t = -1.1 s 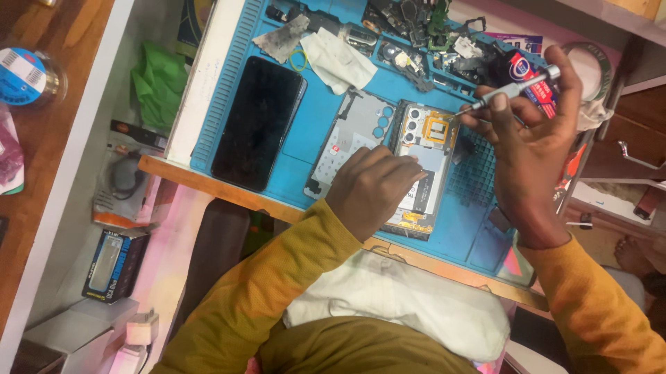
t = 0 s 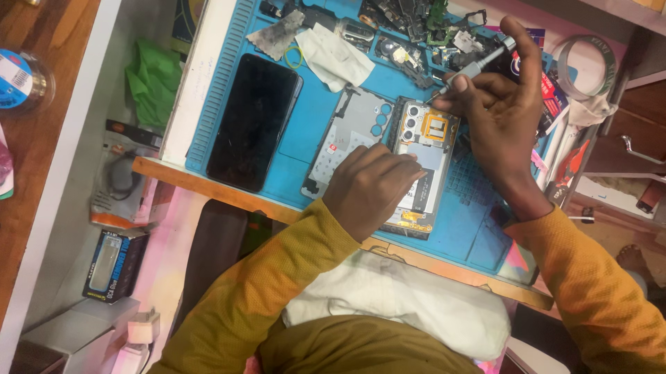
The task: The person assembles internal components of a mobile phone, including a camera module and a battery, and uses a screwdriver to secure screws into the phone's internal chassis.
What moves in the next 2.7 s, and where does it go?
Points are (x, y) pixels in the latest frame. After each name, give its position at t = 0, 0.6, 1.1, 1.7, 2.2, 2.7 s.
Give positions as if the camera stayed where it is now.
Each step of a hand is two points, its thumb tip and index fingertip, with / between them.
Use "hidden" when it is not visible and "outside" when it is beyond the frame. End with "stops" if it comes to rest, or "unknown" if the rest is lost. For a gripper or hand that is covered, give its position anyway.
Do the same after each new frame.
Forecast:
silver precision screwdriver: (471, 70) (470, 71) (471, 71) (450, 88) (449, 85) (440, 88)
right hand: (463, 82)/(512, 31) (460, 83)/(508, 33) (460, 83)/(513, 28) (449, 101)/(468, 61) (451, 96)/(467, 55) (449, 93)/(444, 55)

